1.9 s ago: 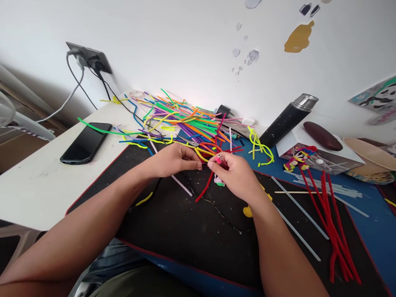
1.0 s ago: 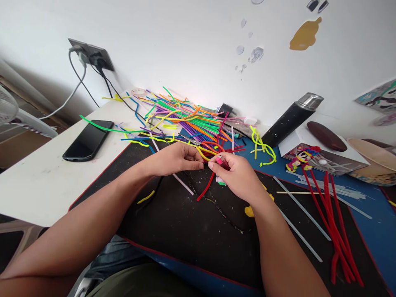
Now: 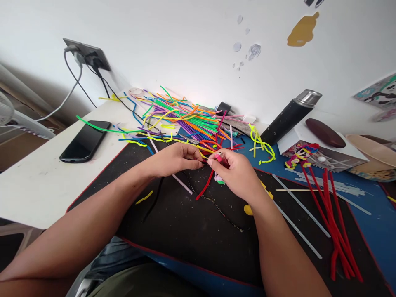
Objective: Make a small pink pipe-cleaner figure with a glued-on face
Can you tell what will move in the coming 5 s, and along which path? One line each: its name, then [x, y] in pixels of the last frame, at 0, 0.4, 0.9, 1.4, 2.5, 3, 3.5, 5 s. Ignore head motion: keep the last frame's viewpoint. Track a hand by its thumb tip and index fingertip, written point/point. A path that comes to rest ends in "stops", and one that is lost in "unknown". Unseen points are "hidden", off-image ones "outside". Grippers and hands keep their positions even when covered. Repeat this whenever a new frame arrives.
pink lighter: [220, 158] [217, 159] [217, 159] [218, 159] [218, 158] [218, 159] [218, 159] [212, 160]
left hand: [205, 167]/[202, 166] [205, 167]/[199, 170] [205, 166]/[199, 169] [206, 167]/[204, 165] [204, 168]/[203, 169] [205, 168]/[203, 169] [205, 168]/[203, 169] [205, 157]/[199, 154]

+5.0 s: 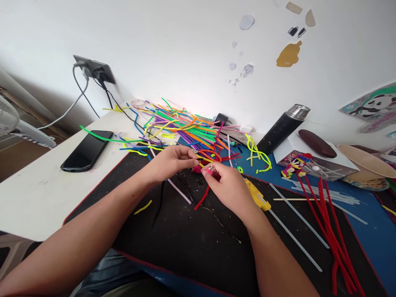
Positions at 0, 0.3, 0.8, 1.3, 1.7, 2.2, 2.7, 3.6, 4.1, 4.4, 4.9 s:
black pipe cleaner: [163, 186] [164, 188] [159, 191] [165, 192] [162, 193] [163, 192] [161, 192] [153, 194] stops
pink lighter: [210, 170] [217, 166] [218, 165] [219, 163] [219, 165] [221, 165] [222, 165] [220, 165] [221, 166] [218, 168] [218, 169]
left hand: [203, 167]/[198, 164] [207, 169]/[201, 169] [206, 170]/[200, 173] [208, 169]/[201, 172] [208, 171]/[201, 173] [208, 169]/[200, 172] [210, 171]/[202, 174] [204, 168]/[199, 172] [204, 165]/[202, 174] [203, 168]/[200, 175] [203, 171]/[200, 178]
right hand: [205, 172]/[203, 174] [206, 165]/[205, 166] [208, 166]/[208, 168] [207, 165]/[208, 167] [207, 166]/[210, 168] [207, 166]/[208, 167] [206, 165]/[208, 167] [206, 165]/[204, 166] [205, 167]/[204, 169] [203, 169]/[202, 171] [204, 170]/[203, 172]

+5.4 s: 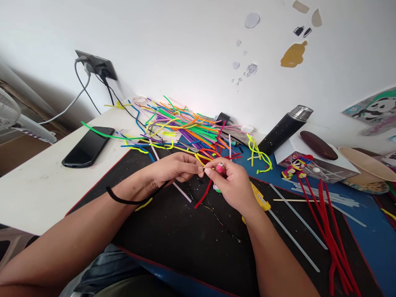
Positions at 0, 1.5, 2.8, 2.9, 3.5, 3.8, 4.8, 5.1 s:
black pipe cleaner: [155, 193] [157, 193] [160, 192] [161, 191] [159, 191] [161, 191] [161, 183] [161, 183]
pink lighter: [220, 168] [225, 165] [222, 165] [221, 165] [224, 163] [224, 164] [205, 181] [204, 182]
left hand: [205, 171]/[202, 176] [207, 165]/[202, 171] [208, 171]/[204, 169] [208, 170]/[203, 169] [208, 168]/[201, 168] [208, 168]/[201, 168] [199, 155]/[193, 155] [201, 156]/[194, 155]
right hand: [206, 169]/[205, 172] [208, 162]/[205, 166] [207, 164]/[208, 170] [207, 164]/[208, 170] [210, 163]/[211, 168] [210, 162]/[211, 168] [205, 183]/[205, 183] [206, 184]/[205, 185]

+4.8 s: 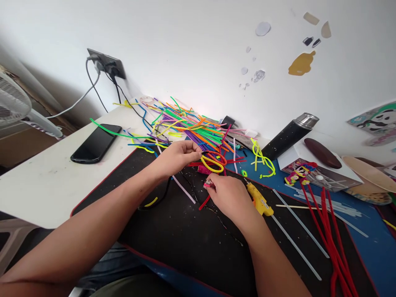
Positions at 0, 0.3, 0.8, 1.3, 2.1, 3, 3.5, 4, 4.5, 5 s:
pink lighter: [209, 183] [208, 184] [207, 184] [211, 179] [230, 171] [224, 174] stops
left hand: [206, 157]/[200, 157] [208, 158]/[201, 157] [207, 160]/[202, 160] [207, 163]/[202, 161] [210, 178]/[206, 180] [207, 180]/[203, 182] stops
right hand: [209, 185]/[209, 185] [210, 186]/[209, 187] [209, 186]/[209, 187] [209, 183]/[206, 183] [216, 173]/[218, 179] [211, 178]/[213, 184] stops

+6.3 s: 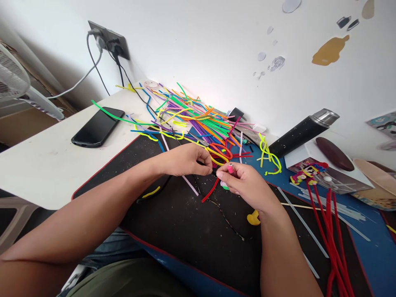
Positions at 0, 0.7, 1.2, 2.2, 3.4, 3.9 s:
black pipe cleaner: [169, 179] [169, 179] [169, 180] [170, 170] stops
pink lighter: [230, 168] [230, 169] [229, 169] [228, 167] [189, 179] [192, 175]
left hand: [211, 171]/[209, 174] [213, 173]/[211, 176] [212, 174]/[211, 176] [212, 155]/[207, 154] [211, 142]/[204, 144] [211, 140]/[203, 143]
right hand: [215, 171]/[220, 177] [216, 174]/[218, 178] [216, 173]/[219, 178] [220, 166]/[224, 174] [183, 183]/[186, 180] [199, 168]/[197, 164]

